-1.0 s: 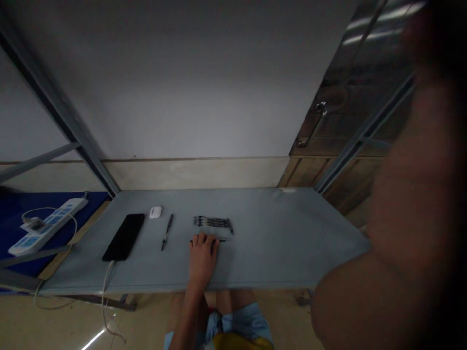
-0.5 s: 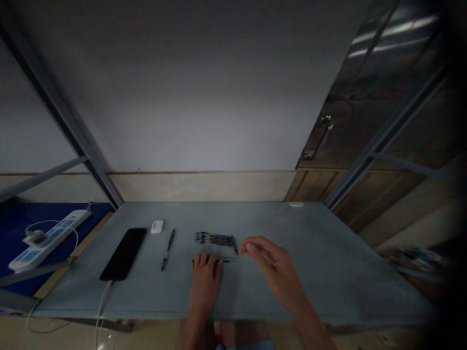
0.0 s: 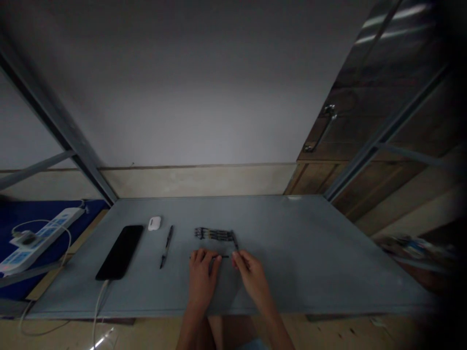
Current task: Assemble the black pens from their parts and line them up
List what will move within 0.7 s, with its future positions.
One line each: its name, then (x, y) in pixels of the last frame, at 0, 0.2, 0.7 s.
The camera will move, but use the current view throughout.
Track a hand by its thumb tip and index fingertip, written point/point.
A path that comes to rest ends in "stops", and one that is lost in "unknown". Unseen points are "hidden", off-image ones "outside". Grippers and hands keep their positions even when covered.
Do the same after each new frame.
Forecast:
right hand: (236, 256)/(233, 265) (233, 258)/(230, 265) (232, 258)/(231, 252)

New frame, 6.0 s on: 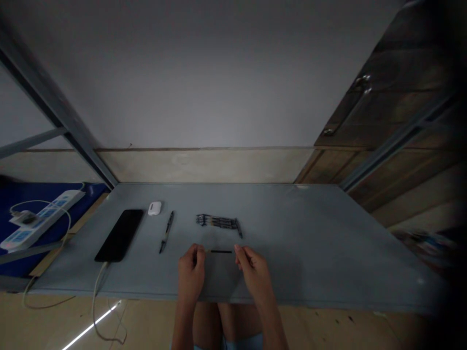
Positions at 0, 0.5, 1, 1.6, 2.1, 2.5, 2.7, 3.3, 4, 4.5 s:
black pen front barrel: (195, 258) (194, 256) (199, 256) (198, 256) (207, 258) (223, 260) (223, 258) (225, 253) (215, 252) (219, 260)
thin black ink refill: (220, 252) (220, 248) (225, 249) (225, 251) (231, 250) (241, 246) (241, 248) (232, 246) (222, 248) (226, 256)
black pen rear barrel: (239, 229) (239, 229) (239, 229) (239, 229) (239, 229) (239, 229) (239, 229) (239, 229) (252, 235) (254, 249)
left hand: (202, 246)/(203, 260) (201, 244)/(202, 259) (207, 246)/(206, 259) (206, 245)/(206, 258) (216, 250)/(215, 262) (229, 258)/(234, 263) unknown
right hand: (237, 248)/(238, 263) (235, 249)/(233, 250) (241, 244)/(242, 260) (240, 249)/(239, 259) (246, 241)/(244, 252) (245, 241)/(238, 245) (244, 243)/(238, 248) (253, 244)/(241, 232) (252, 243)/(250, 240) (263, 242)/(255, 244)

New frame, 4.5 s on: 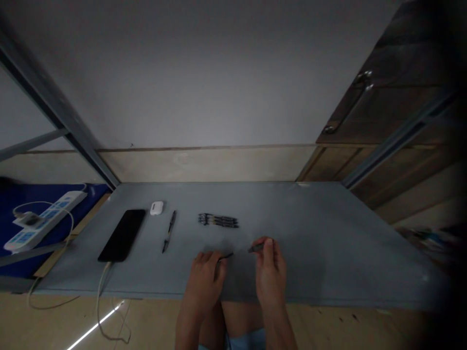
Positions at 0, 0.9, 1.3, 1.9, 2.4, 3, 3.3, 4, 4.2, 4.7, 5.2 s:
black pen rear barrel: (257, 248) (259, 247) (252, 245) (234, 249) (238, 251) (241, 251) (241, 250) (238, 249) (238, 250) (242, 248) (253, 246)
left hand: (223, 259)/(226, 263) (228, 260)/(233, 266) (226, 259)/(230, 263) (225, 256)/(229, 254) (226, 254)/(231, 258) (228, 252)/(233, 257) (229, 252)/(235, 258) (223, 253)/(227, 263) (228, 256)/(231, 257) (227, 251)/(232, 258) (240, 253)/(245, 253)
right hand: (266, 241)/(258, 242) (271, 242)/(262, 242) (263, 241)/(255, 240) (235, 245)/(230, 249) (233, 248)/(234, 257) (232, 249)/(235, 259) (231, 249)/(237, 263) (227, 248)/(230, 257) (229, 246)/(235, 264) (232, 246)/(233, 257) (244, 240)/(244, 259)

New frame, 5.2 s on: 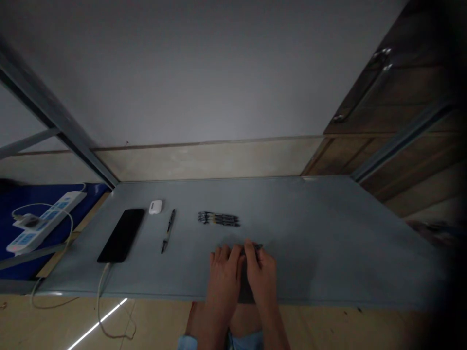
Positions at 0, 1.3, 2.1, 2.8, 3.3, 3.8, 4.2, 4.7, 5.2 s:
black pen front barrel: hidden (205, 244) (233, 254) stops
black pen rear barrel: (255, 247) (233, 240) (268, 250) (263, 252) stops
left hand: (241, 254)/(246, 253) (208, 240)/(219, 247) (220, 245)/(229, 251) (187, 242)/(204, 248) (186, 243)/(204, 248) (193, 240)/(205, 256) stops

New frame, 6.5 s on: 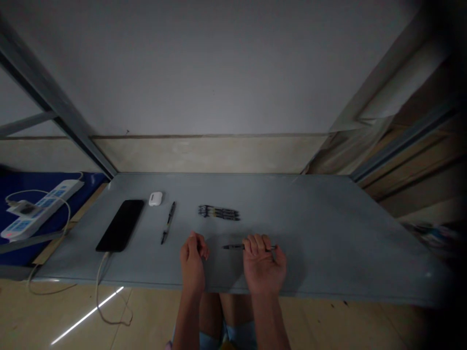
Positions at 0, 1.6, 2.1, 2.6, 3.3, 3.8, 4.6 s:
black pen front barrel: (232, 247) (231, 244) (230, 244) (207, 225) (181, 213) (187, 216) (188, 215)
black pen rear barrel: (266, 248) (270, 250) (276, 249) (220, 239) (185, 232) (180, 235) (179, 232)
right hand: (277, 245)/(271, 252) (285, 247)/(271, 251) (291, 245)/(273, 253) (223, 243)/(218, 223) (203, 248)/(199, 228) (207, 243)/(200, 235) (210, 243)/(204, 233)

